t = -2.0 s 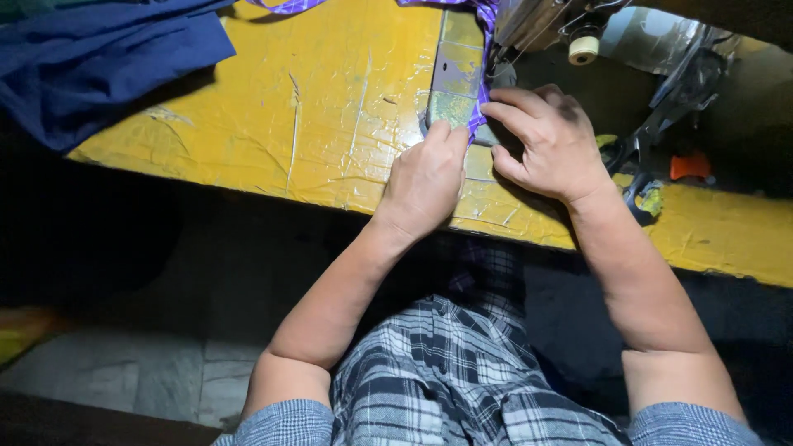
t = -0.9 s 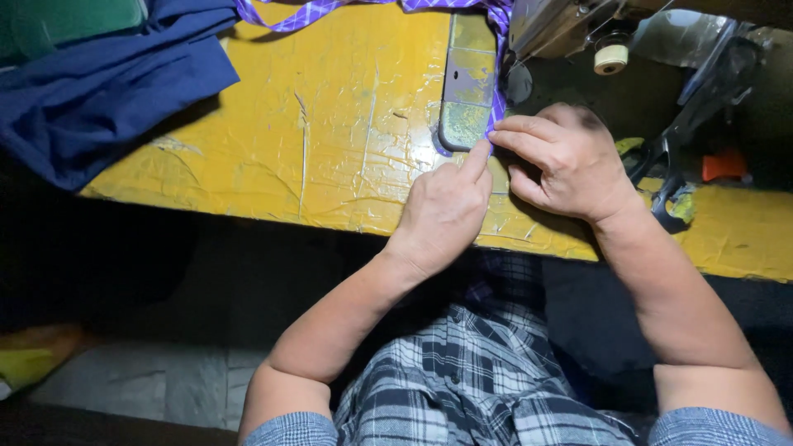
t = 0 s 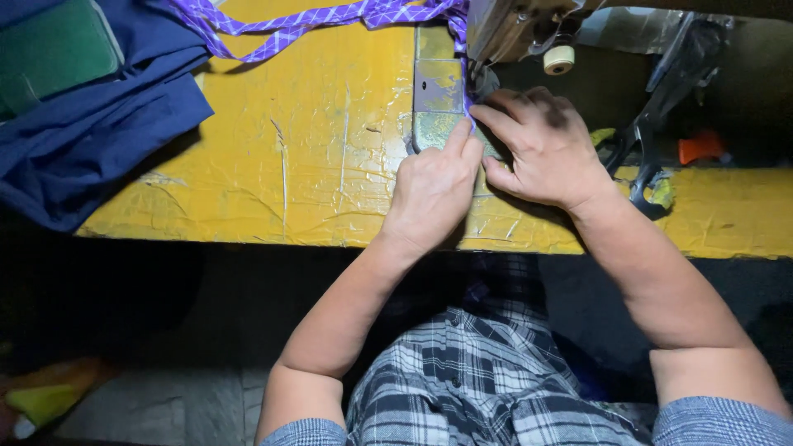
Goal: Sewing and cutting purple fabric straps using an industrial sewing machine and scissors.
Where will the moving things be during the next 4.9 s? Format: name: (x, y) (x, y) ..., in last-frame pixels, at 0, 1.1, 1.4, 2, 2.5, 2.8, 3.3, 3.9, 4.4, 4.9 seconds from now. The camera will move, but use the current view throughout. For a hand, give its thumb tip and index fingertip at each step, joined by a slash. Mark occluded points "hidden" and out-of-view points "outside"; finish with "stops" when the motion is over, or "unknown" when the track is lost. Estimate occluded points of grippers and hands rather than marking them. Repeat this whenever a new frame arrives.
left hand: (467, 151)/(468, 149) (449, 172)/(458, 158) (451, 175)/(458, 158) (461, 162)/(467, 143) (448, 180)/(458, 161) (450, 179)/(460, 156) (453, 177)/(463, 161) (458, 161)/(470, 142) (444, 166)/(460, 143) (446, 177)/(454, 157)
right hand: (484, 160)/(472, 109) (484, 167)/(462, 136) (485, 170)/(463, 134) (483, 169)/(466, 122) (480, 163)/(470, 118) (480, 163)/(470, 118) (485, 172)/(470, 137) (484, 164)/(468, 126) (483, 159)/(471, 113) (480, 162)/(468, 116)

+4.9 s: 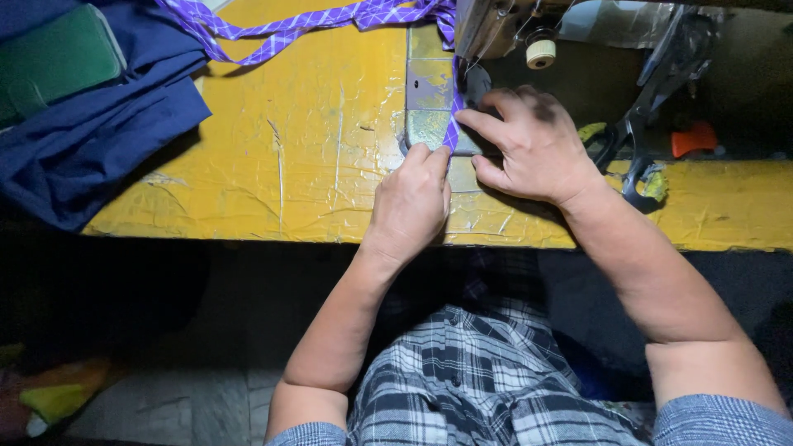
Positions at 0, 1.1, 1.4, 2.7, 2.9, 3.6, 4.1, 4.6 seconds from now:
left hand: (438, 174)/(446, 155) (445, 159)/(451, 134) (459, 149)/(451, 152) (457, 200)/(432, 148) (446, 180)/(450, 152) (436, 184)/(443, 157) (435, 190)/(440, 174) (449, 182)/(454, 158)
right hand: (471, 159)/(459, 114) (472, 161)/(457, 121) (470, 157)/(455, 114) (472, 154)/(457, 115) (477, 153)/(462, 118) (476, 133)/(453, 120) (479, 143)/(455, 134) (488, 144)/(465, 128)

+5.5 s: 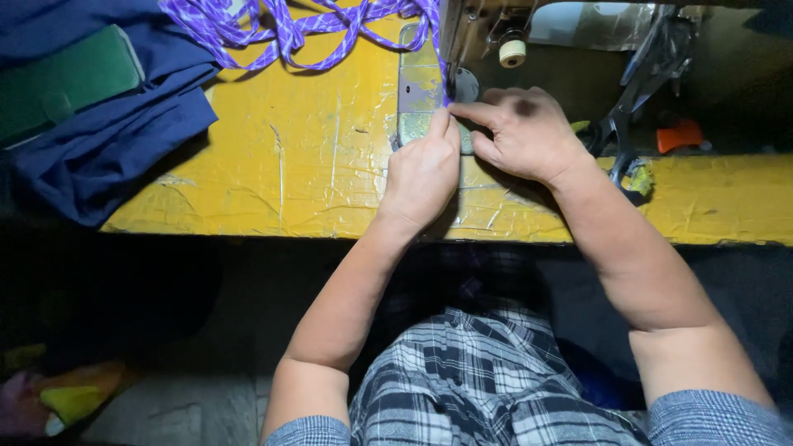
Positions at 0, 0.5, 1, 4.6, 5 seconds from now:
purple plaid fabric strap: (445, 92) (448, 111) stops
left hand: (440, 142)/(450, 120) (438, 165)/(437, 156) (437, 165)/(444, 153) (451, 145)/(442, 108) (451, 149)/(448, 114)
right hand: (473, 134)/(450, 109) (475, 126)/(453, 98) (473, 143)/(455, 118) (533, 162)/(510, 142) (477, 120)/(456, 102)

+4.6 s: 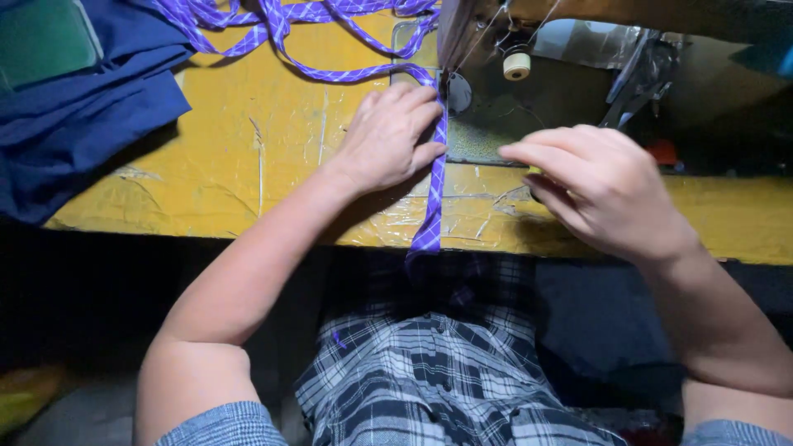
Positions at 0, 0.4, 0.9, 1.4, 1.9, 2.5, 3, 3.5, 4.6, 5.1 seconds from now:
purple plaid fabric strap: (441, 124) (442, 119) (441, 119) (440, 119) (442, 119) (443, 124) (447, 131) (424, 185) (453, 134) (459, 138)
scissors with yellow-wrapped black handles: (616, 114) (616, 114) (616, 114) (616, 114) (616, 114) (616, 114) (616, 114) (616, 114) (607, 136) (392, 172)
left hand: (445, 148)/(437, 110) (444, 152)/(443, 116) (442, 154)/(443, 110) (440, 152)/(443, 110) (446, 150)/(446, 107) (447, 149)/(447, 114) (448, 146)/(448, 121) (436, 158)/(443, 145) (549, 171)/(564, 119) (330, 216)/(339, 181)
right hand: (532, 173)/(510, 151) (473, 125)/(454, 105) (470, 126)/(457, 113) (465, 131)/(450, 111) (464, 133)/(452, 117) (462, 130)/(456, 118) (468, 128)/(459, 117) (411, 237)/(424, 181) (442, 239)/(446, 218) (447, 235)/(446, 212)

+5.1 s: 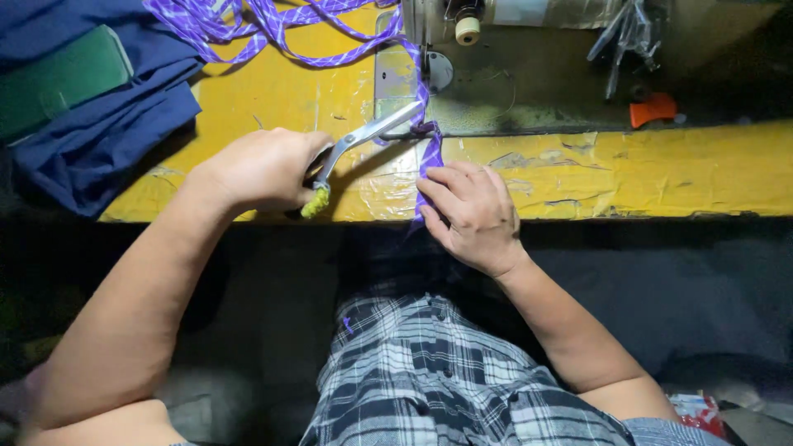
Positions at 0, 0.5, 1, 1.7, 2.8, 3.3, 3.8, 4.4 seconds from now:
purple plaid fabric strap: (423, 111) (418, 102) (419, 109) (411, 109) (392, 130) (399, 122) stops
scissors with yellow-wrapped black handles: (344, 144) (370, 138) (262, 129) (339, 140) (326, 171) (324, 161) (328, 157) (331, 145)
left hand: (309, 196)/(318, 164) (332, 183)/(345, 155) (247, 183)/(246, 150) (297, 156)/(307, 150) (289, 194)/(295, 186) (291, 201)/(298, 183) (293, 206)/(300, 181) (291, 190)/(308, 170)
right hand: (420, 207)/(419, 185) (418, 208)/(417, 186) (418, 219)/(415, 218) (388, 206)/(383, 212) (388, 124)/(387, 125) (392, 112)/(391, 120) (388, 98)/(384, 113) (386, 77)/(378, 98)

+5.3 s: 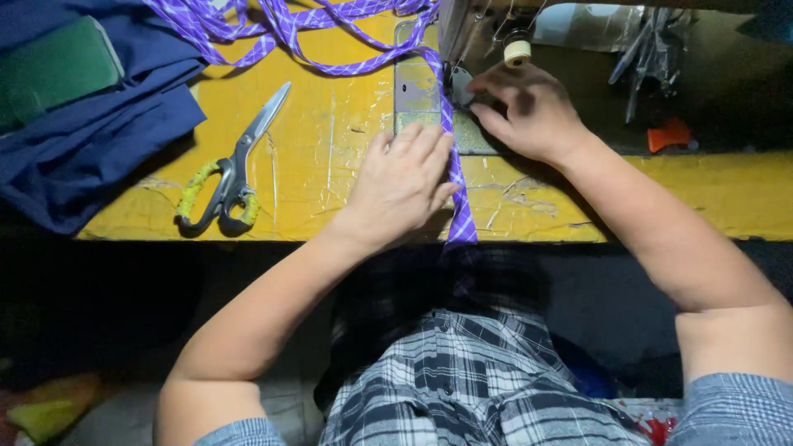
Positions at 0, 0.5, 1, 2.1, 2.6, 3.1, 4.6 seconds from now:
left hand: (452, 185)/(441, 136) (466, 188)/(453, 139) (468, 188)/(455, 135) (461, 169)/(453, 118) (455, 153)/(453, 129) (458, 159)/(453, 117) (447, 146)/(452, 130)
right hand: (471, 109)/(467, 89) (463, 103)/(465, 99) (475, 106)/(475, 96) (483, 86)/(486, 77) (487, 83)/(488, 75) (490, 77)/(492, 69) (500, 76)/(505, 62)

